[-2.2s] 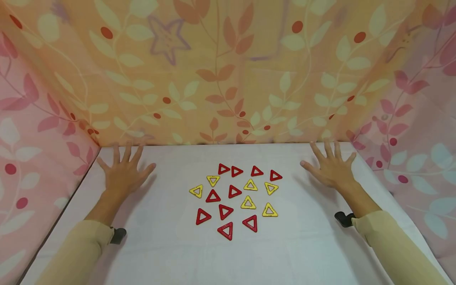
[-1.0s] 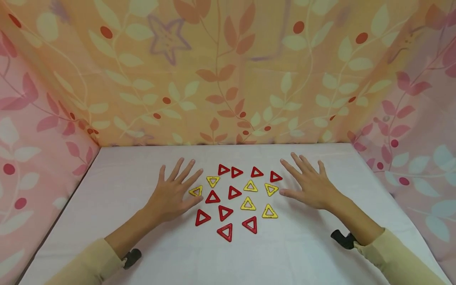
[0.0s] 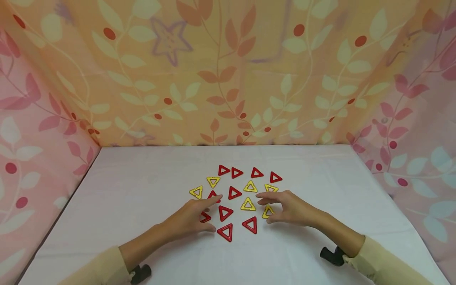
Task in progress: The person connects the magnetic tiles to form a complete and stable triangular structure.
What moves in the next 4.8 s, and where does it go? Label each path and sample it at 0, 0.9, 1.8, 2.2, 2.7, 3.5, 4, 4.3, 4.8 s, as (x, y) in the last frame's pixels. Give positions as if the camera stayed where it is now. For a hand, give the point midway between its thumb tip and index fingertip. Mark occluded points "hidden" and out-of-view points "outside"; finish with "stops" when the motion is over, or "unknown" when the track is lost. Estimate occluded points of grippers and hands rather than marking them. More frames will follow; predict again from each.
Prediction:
red triangular magnetic tile: (226, 232) (226, 232) (229, 231) (231, 231) (233, 231) (233, 230) (234, 229) (237, 229) (239, 229)
left hand: (219, 215) (226, 227) (231, 227) (232, 227) (236, 227) (237, 227) (238, 225) (241, 222) (244, 221)
right hand: (260, 210) (252, 221) (247, 228) (245, 230) stops

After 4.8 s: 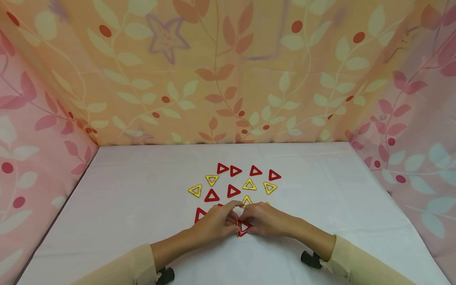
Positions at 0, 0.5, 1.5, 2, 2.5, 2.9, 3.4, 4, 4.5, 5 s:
yellow triangular magnetic tile: hidden (266, 210) (263, 214) (260, 216) (257, 217) (252, 219) (250, 219) (249, 218) (247, 220) (245, 221)
right hand: (241, 230) (258, 212) (261, 213) (261, 216) (258, 218) (253, 220) (251, 219) (252, 218) (248, 224) (246, 226)

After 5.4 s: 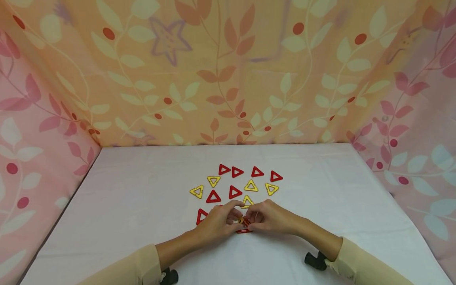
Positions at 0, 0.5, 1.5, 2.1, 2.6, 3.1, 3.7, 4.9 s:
red triangular magnetic tile: hidden hidden hidden (227, 213) (225, 213) (227, 218) (229, 220) (237, 224)
left hand: (244, 219) (242, 220) (245, 217) (229, 205) (225, 207) (228, 212) (229, 214) (237, 219)

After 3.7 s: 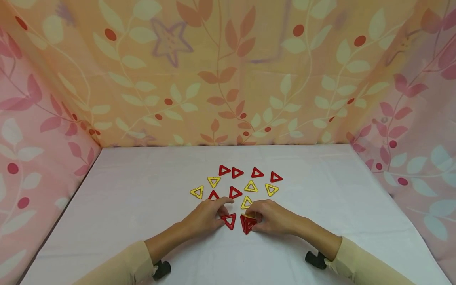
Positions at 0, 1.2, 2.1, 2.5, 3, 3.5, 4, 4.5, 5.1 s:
red triangular magnetic tile: (248, 226) (248, 226) (248, 226) (247, 226) (247, 226) (248, 226) (247, 227) (245, 231) (243, 241)
yellow triangular magnetic tile: (252, 222) (252, 223) (251, 222) (251, 221) (251, 222) (251, 221) (250, 221) (248, 224) (246, 235)
red triangular magnetic tile: (229, 221) (237, 224) (241, 222) (241, 222) (243, 222) (243, 222) (243, 222) (242, 226) (239, 236)
left hand: (229, 215) (237, 219) (242, 216) (244, 215) (246, 216) (248, 215) (247, 215) (244, 219) (241, 230)
right hand: (247, 224) (247, 224) (247, 225) (247, 225) (247, 225) (246, 225) (247, 225) (249, 230) (248, 240)

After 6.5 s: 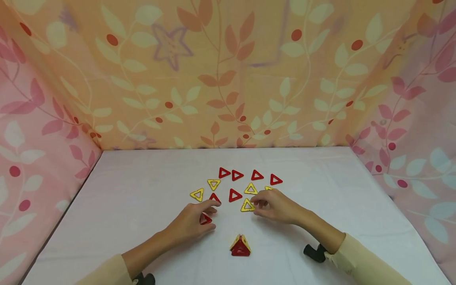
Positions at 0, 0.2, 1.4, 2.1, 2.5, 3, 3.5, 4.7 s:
red triangular magnetic tile: (204, 219) (204, 219) (217, 216) (225, 216) (228, 215) stops
yellow triangular magnetic tile: (247, 207) (247, 207) (246, 209) (245, 212) (244, 213) (243, 214) stops
left hand: (218, 219) (210, 217) (218, 215) (226, 215) (230, 214) (232, 212) stops
right hand: (251, 211) (250, 207) (246, 211) (244, 214) (243, 214) (242, 215) stops

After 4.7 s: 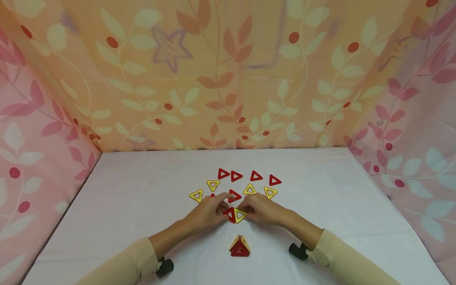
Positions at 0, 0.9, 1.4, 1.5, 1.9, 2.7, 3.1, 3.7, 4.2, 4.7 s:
yellow triangular magnetic tile: (270, 192) (270, 192) (270, 192) (270, 192) (269, 192) (267, 198) (261, 204) (252, 208) (246, 208) (245, 208)
right hand: (239, 216) (237, 216) (244, 210) (251, 203) (267, 193) (266, 199) (259, 204) (249, 207) (244, 207) (246, 206)

